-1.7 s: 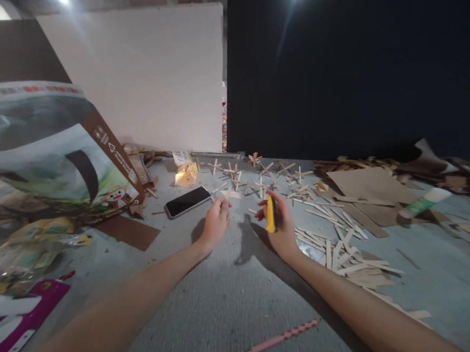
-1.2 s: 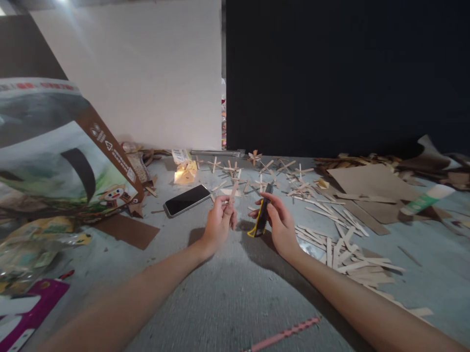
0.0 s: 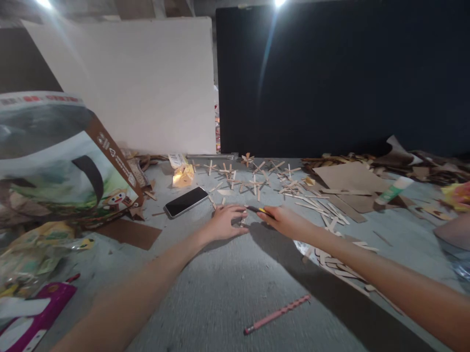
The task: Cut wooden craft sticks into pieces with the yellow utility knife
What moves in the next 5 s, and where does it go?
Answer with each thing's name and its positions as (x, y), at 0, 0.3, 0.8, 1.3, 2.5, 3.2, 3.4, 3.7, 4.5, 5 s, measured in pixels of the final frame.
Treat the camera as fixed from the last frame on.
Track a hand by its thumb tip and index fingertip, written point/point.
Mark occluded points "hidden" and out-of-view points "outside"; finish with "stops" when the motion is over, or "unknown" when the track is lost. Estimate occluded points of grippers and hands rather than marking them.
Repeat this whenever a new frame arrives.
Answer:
yellow utility knife: (264, 212) (262, 223) (264, 231) (278, 240) (278, 240) (278, 240) (278, 240) (278, 240) (265, 225) (265, 222)
short wooden craft stick: (242, 221) (243, 221) (244, 221) (236, 207) (237, 207) (228, 203) (238, 206) (240, 214) (242, 221) (245, 221)
long thin wooden craft stick: (252, 205) (252, 205) (252, 205) (248, 209) (242, 214) (243, 215) (255, 206) (271, 208) (280, 210) (280, 210)
left hand: (248, 231)/(249, 218) (248, 235)/(248, 212) (249, 235)/(249, 212) (242, 219)/(239, 197) (235, 217)/(241, 206) (231, 211)/(234, 196) (238, 214)/(238, 197) (241, 215)/(243, 211) (247, 226)/(250, 219) (250, 234)/(252, 214)
right hand: (258, 215)/(267, 224) (258, 226)/(268, 232) (262, 233)/(267, 232) (252, 210)/(254, 209) (244, 217)/(245, 227) (244, 216)/(246, 228) (255, 208)/(259, 218) (267, 210)/(271, 208) (267, 228)/(267, 230) (266, 225)/(258, 220)

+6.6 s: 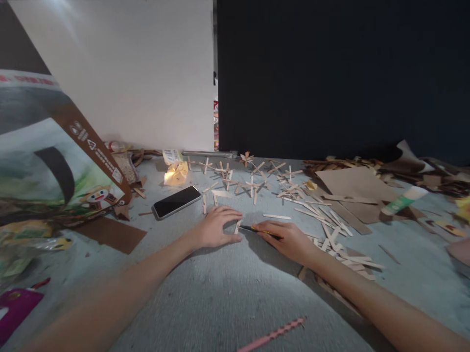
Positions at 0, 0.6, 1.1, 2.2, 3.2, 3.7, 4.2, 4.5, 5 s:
yellow utility knife: (264, 232) (267, 232) (265, 233) (267, 233) (264, 233) (263, 235) (257, 236) (254, 235) (257, 232)

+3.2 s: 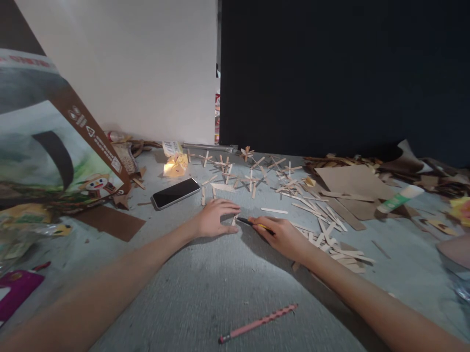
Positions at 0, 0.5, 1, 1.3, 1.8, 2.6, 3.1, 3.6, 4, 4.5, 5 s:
yellow utility knife: (260, 226) (259, 227) (254, 228) (250, 228) (254, 225) (260, 220) stops
short wooden craft stick: (234, 220) (235, 219) (236, 219) (233, 218) (234, 218) (237, 204) (241, 209) stops
left hand: (240, 232)/(243, 214) (241, 232)/(242, 215) (239, 233)/(243, 211) (237, 234)/(240, 209) (237, 235)/(240, 211) (244, 219)/(236, 208) stops
right hand: (256, 227)/(246, 223) (255, 227)/(245, 223) (255, 233)/(245, 225) (254, 233)/(244, 223) (255, 228)/(247, 217) (260, 222)/(249, 211) stops

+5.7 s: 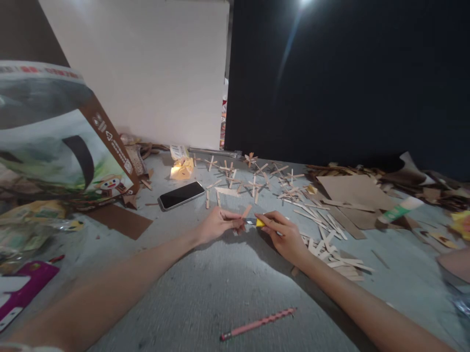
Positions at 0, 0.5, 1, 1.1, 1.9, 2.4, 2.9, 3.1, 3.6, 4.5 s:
short wooden craft stick: (245, 213) (245, 212) (243, 208) (243, 208) (238, 209) (238, 210) (237, 208) (238, 208) (240, 209) (243, 215)
left hand: (248, 222)/(246, 231) (246, 222)/(244, 232) (245, 217)/(246, 220) (245, 216)/(246, 220) (245, 216)/(239, 209) (245, 218)/(242, 197) (244, 215)/(240, 197) (245, 215)/(240, 198) (242, 215)/(244, 206) (240, 215)/(245, 214)

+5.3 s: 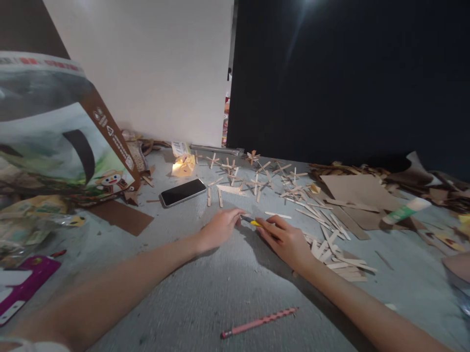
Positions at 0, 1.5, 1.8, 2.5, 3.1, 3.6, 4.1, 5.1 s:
yellow utility knife: (257, 224) (257, 224) (261, 222) (263, 224) stops
short wooden craft stick: (246, 217) (246, 216) (244, 208) (256, 216) (252, 210) stops
left hand: (238, 216)/(247, 216) (238, 217)/(246, 217) (237, 208)/(243, 208) (248, 218)/(250, 221) (250, 218)/(244, 230) (251, 217)/(245, 229) (251, 218)/(246, 229) (252, 221)/(249, 232)
right hand: (260, 229)/(254, 221) (261, 228)/(255, 221) (263, 226)/(257, 219) (265, 227)/(257, 222) (268, 224)/(258, 218) stops

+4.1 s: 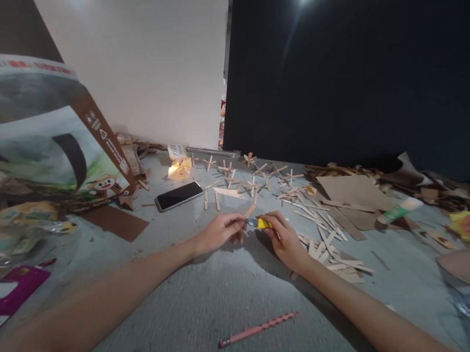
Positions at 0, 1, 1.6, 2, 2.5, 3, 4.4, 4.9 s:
short wooden craft stick: (248, 213) (250, 215) (249, 211) (248, 208) (243, 204) (240, 218) (242, 222) (242, 222)
left hand: (249, 221)/(243, 232) (249, 225)/(247, 236) (249, 223)/(241, 235) (244, 215)/(243, 226) (238, 213)/(232, 219) (238, 220)/(235, 217) (243, 231)/(245, 220) (242, 232)/(244, 221)
right hand: (266, 227)/(256, 220) (268, 227)/(254, 218) (268, 226)/(254, 216) (270, 224)/(256, 213) (268, 225)/(260, 216) (260, 230)/(257, 224) (261, 233)/(254, 226) (259, 235)/(256, 229)

